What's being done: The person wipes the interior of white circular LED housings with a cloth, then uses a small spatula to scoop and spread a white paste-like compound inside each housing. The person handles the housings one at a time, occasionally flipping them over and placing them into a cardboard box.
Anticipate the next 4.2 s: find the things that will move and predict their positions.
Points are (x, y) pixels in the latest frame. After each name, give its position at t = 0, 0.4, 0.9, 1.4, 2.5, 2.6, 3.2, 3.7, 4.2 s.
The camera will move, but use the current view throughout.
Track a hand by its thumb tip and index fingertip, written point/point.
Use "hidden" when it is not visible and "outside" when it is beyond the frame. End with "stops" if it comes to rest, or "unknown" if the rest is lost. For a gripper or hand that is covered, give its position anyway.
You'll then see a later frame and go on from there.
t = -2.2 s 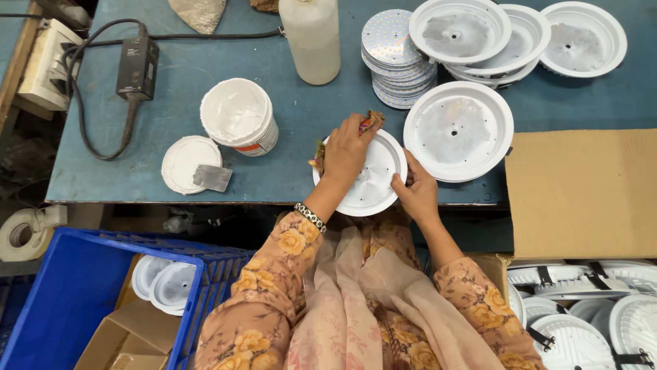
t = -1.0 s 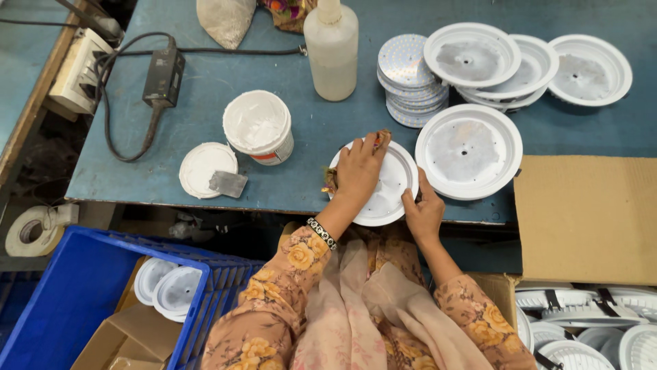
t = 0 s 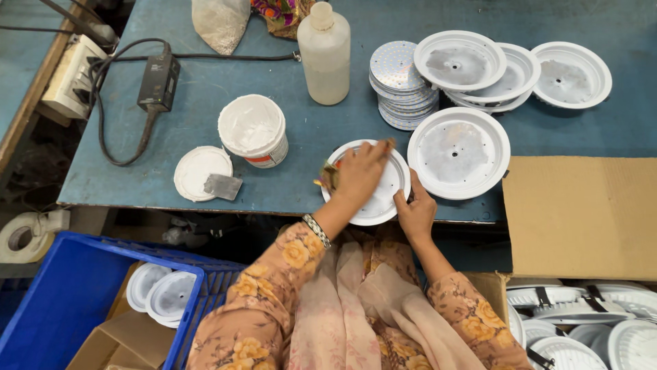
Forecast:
colorful patterned wiping cloth: (351, 166) (284, 207) (300, 180) (341, 237) (372, 189) (374, 176) (317, 223) (299, 191) (301, 190)
left hand: (378, 165)/(386, 144) (302, 202)/(318, 183) (319, 175)/(333, 159) (355, 240)/(374, 223) (387, 192)/(412, 182) (389, 179)/(414, 169) (347, 240)/(361, 231) (316, 189)/(327, 164) (315, 194)/(326, 173)
right hand: (400, 191)/(411, 167) (400, 189)/(410, 166) (402, 187)/(411, 165) (405, 185)/(413, 164) (433, 181)/(414, 165) (434, 180)/(414, 163) (411, 182)/(409, 168) stops

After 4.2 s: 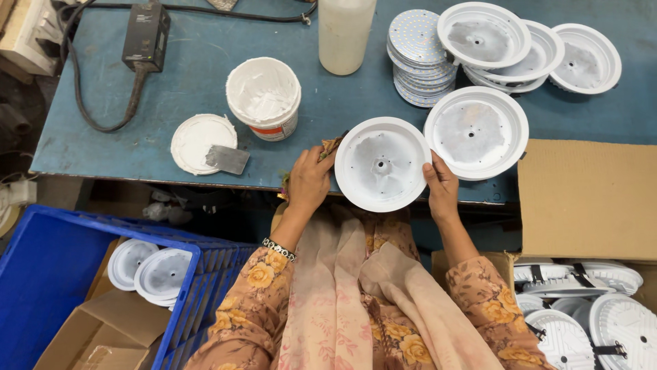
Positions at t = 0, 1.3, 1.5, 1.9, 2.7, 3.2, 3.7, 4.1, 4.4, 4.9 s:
colorful patterned wiping cloth: (310, 164) (356, 140) (332, 142) (339, 146) (357, 163) (348, 156) (358, 155) (345, 162) (348, 153) (336, 160)
white round LED housing: (383, 164) (389, 166) (391, 167) (426, 184) (623, 27) (608, 50) stops
white round LED housing: hidden hidden hidden hidden hidden (533, 368) (533, 368) (651, 363) (521, 216) (414, 146)
left hand: (324, 169)/(338, 148) (383, 137)/(394, 121) (360, 129)/(368, 117) (343, 145)/(357, 131) (373, 165)/(381, 149) (363, 158)/(374, 147) (366, 158)/(380, 149) (357, 165)/(370, 150) (353, 149)/(361, 134) (342, 153)/(347, 141)
right hand: (426, 164)/(424, 149) (418, 164)/(421, 150) (420, 164)/(422, 149) (453, 161)/(446, 148) (616, 63)/(605, 66) outside (546, 351)/(547, 335) (643, 346)/(650, 328) (546, 218)/(544, 202) (445, 140)/(434, 139)

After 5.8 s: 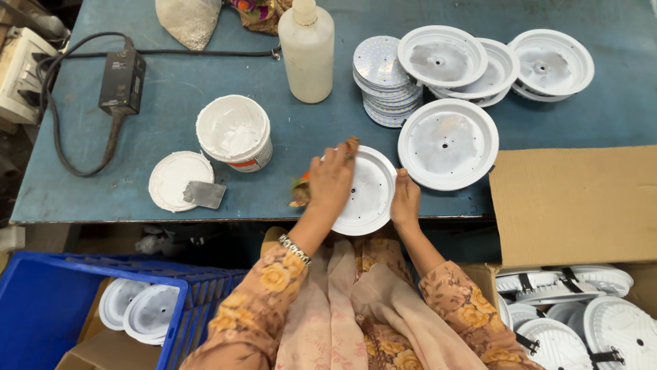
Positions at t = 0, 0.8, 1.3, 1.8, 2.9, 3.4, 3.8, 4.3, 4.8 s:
colorful patterned wiping cloth: (320, 175) (342, 178) (338, 180) (344, 209) (346, 227) (331, 232) (353, 221) (320, 238) (285, 214)
left hand: (346, 170)/(350, 156) (368, 176)/(373, 160) (359, 178)/(378, 154) (366, 233)/(382, 217) (367, 241)/(375, 233) (351, 249)/(358, 240) (377, 230)/(386, 221) (333, 250)/(342, 243) (295, 223)/(308, 205)
right hand: (404, 170)/(386, 180) (404, 172)/(386, 172) (405, 170)/(383, 167) (393, 171)/(382, 168) (393, 172)/(384, 167) (393, 173)/(383, 168) (393, 172)/(383, 167) (398, 178)/(390, 163) (397, 180)/(390, 167)

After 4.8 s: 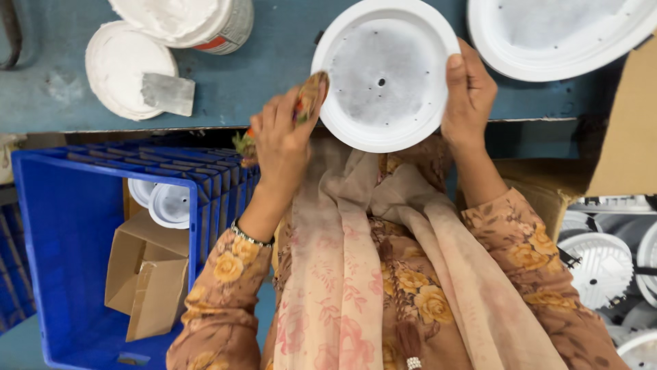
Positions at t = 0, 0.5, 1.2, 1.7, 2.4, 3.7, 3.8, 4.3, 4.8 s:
colorful patterned wiping cloth: (287, 115) (285, 82) (297, 126) (308, 124) (385, 76) (322, 107) (204, 122) outside outside
white round LED housing: (386, 76) (383, 75) (376, 79) (396, 74) outside outside stops
left hand: (301, 127)/(318, 101) (312, 81)/(326, 36) (304, 132)/(320, 112) (315, 136)/(337, 119) (414, 81)/(443, 41) (307, 83)/(285, 51) (174, 94)/(142, 68) outside (73, 79)/(70, 68)
right hand: (456, 61)/(445, 38) (453, 59)/(442, 43) (453, 68)/(445, 52) (442, 63)/(450, 41) outside (422, 146)/(428, 96) (433, 138)/(439, 91) (439, 105)/(435, 74) (325, 129)/(311, 100)

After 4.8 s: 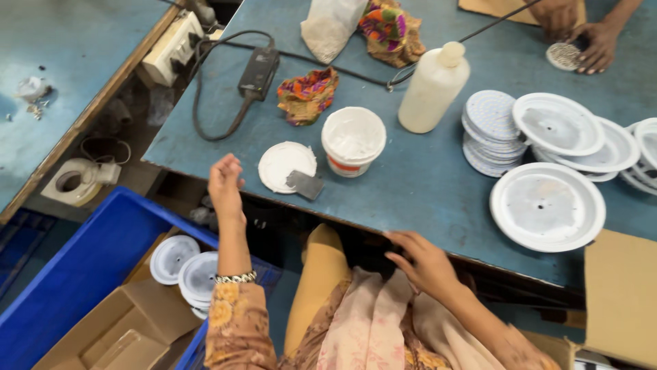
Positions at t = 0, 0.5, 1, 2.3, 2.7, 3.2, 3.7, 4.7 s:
small flat metal spatula: (304, 184) (307, 172) (299, 142) (291, 142) (286, 145) (299, 149) (302, 161) (427, 141)
left hand: (235, 164)/(233, 157) (230, 192)/(233, 183) (217, 211)/(221, 202) (314, 190)/(259, 169) (313, 185)/(258, 167) (314, 185)/(260, 167) (317, 185)/(264, 167) (313, 196)/(254, 177)
right hand: (392, 256)/(390, 234) (328, 192)/(314, 179) (311, 140)/(309, 136) (305, 142)/(293, 139) (297, 143)/(286, 140) (309, 148)/(300, 145) (316, 159)/(305, 159) (447, 144)/(443, 138)

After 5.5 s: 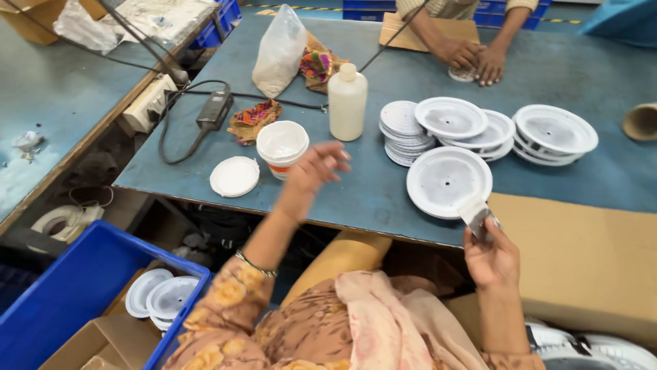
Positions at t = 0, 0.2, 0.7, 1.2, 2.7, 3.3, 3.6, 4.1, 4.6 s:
white round LED housing: (449, 182) (449, 182) (449, 182) (449, 182) (369, 195) (371, 197) (372, 196) (368, 189) (368, 189)
small flat metal spatula: (478, 217) (482, 224) (503, 230) (514, 219) (367, 175) (371, 184) (358, 200) (333, 134) hidden
left hand: (330, 163)/(337, 150) (243, 102)/(237, 93) (249, 134)/(246, 140) (300, 142)/(301, 120) (348, 185)/(346, 176) (347, 185)/(346, 178) (347, 182)/(345, 177) (325, 188)/(318, 174) (296, 178)/(271, 166)
right hand: (489, 223)/(490, 216) (494, 230)/(493, 224) (517, 238)/(514, 231) (528, 224)/(528, 219) (377, 185)/(367, 174) (371, 196)/(365, 187) (360, 216)/(352, 205) (346, 139)/(340, 129) (295, 156)/(287, 159)

